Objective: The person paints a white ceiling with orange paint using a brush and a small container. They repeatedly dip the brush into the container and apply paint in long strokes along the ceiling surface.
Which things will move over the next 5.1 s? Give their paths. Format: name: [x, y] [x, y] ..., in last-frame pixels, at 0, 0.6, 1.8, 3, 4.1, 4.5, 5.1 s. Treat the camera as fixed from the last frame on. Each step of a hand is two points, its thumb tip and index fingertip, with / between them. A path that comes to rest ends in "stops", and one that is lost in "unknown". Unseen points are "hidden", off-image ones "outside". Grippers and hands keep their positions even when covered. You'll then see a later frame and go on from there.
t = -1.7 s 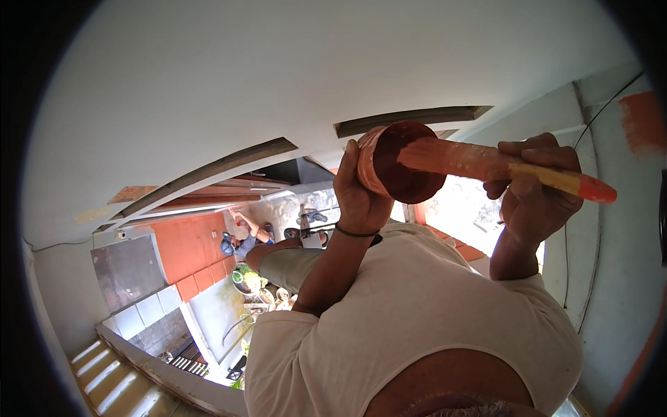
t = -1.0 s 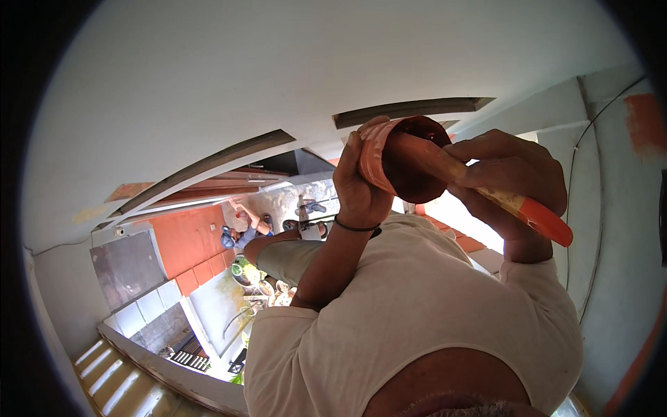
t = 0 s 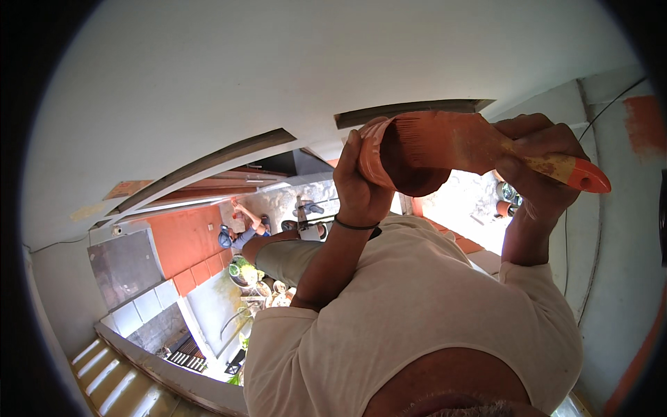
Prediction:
small orange paint container: [402, 156] [403, 151] [367, 156] [379, 154] [377, 147] [380, 149] [373, 148]
left hand: [343, 134]/[381, 118] [347, 130]/[382, 116] [345, 134]/[387, 133] [368, 122]/[409, 125] [366, 111]/[407, 119] [371, 111]/[411, 120] [356, 114]/[400, 120]
right hand: [500, 166]/[520, 150] [518, 137]/[527, 121] unknown

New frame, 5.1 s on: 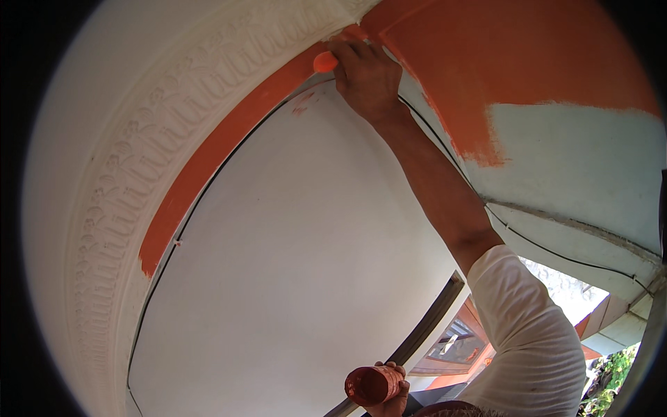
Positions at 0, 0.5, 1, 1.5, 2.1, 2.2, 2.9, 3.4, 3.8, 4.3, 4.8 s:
small orange paint container: [372, 385] [372, 387] [375, 387] [381, 385] [380, 387] [380, 388] [378, 386] [377, 387] [379, 389] [383, 391] [387, 393]
paintbrush with yellow and orange handle: [336, 52] [326, 59] [392, 74] [389, 58] [365, 68] [373, 57] [354, 73] [368, 60] [370, 62] [323, 114] [350, 98]
left hand: [354, 376]/[376, 364] [354, 379]/[377, 364] [358, 382]/[380, 365] [365, 379]/[386, 364] [364, 382]/[384, 366] [363, 383]/[384, 366] [364, 382]/[384, 365] [363, 385]/[383, 366] [365, 381]/[384, 367] [366, 387]/[385, 368] [370, 388]/[387, 370]
right hand: [342, 58]/[333, 46] [333, 69]/[320, 56] [385, 76]/[385, 69] [380, 62]/[381, 50] [362, 68]/[351, 59] [368, 62]/[357, 51] [355, 64]/[342, 59] [360, 60]/[348, 52] [357, 59]/[351, 50] [317, 101]/[308, 94] [343, 92]/[339, 83]

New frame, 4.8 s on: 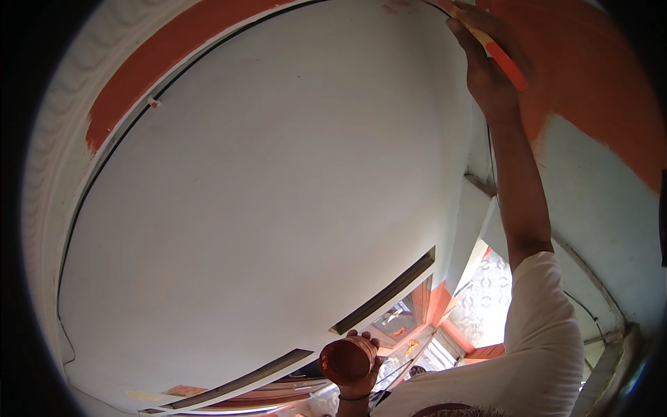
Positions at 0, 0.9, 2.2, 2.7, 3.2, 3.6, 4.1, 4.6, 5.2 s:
paintbrush with yellow and orange handle: [474, 29] [515, 24] [526, 12] [521, 6] outside outside [538, 36] [534, 36] [517, 5]
left hand: [329, 350]/[351, 333] [324, 352]/[346, 334] [334, 345]/[355, 328] [333, 343]/[352, 326] [332, 339]/[354, 322] [328, 335]/[354, 320] [330, 341]/[354, 323] [326, 347]/[349, 329] [326, 348]/[349, 329]
right hand: [468, 20]/[475, 10] [500, 22]/[506, 17] [517, 9]/[518, 5] [511, 3]/[512, 2] outside outside [526, 26]/[525, 24] [520, 35]/[525, 24] outside

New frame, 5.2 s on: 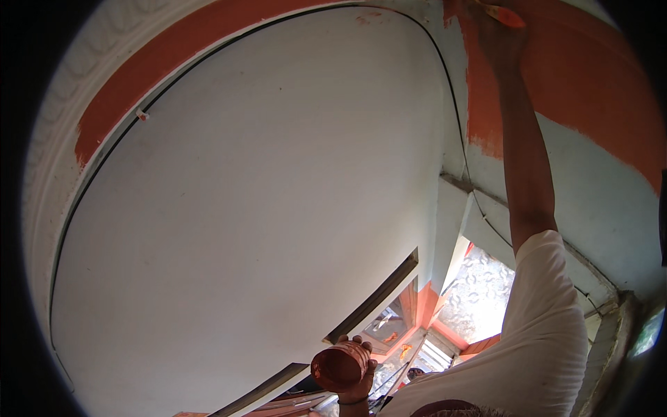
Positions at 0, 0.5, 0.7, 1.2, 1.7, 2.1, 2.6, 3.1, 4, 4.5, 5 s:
small orange paint container: [339, 368] [340, 366] [341, 365] [338, 370] [336, 370] [335, 371] [335, 370] [335, 369] [324, 383] stops
paintbrush with yellow and orange handle: [483, 8] [478, 1] outside [489, 14] [487, 9] [473, 14] [469, 8] [480, 27] [462, 13] [467, 19] [454, 10]
left hand: [324, 358]/[343, 337] [324, 356]/[344, 335] [324, 356]/[345, 334] [319, 361]/[341, 339] [317, 360]/[339, 338] [317, 361]/[336, 340] [317, 360]/[336, 339] [318, 363]/[340, 341] [308, 379]/[327, 356] stops
right hand: outside outside outside [476, 8]/[481, 5] outside [467, 11]/[473, 9] [456, 0]/[462, 1] [457, 17]/[465, 11] [454, 12]/outside [458, 14]/[462, 5] [447, 8]/outside

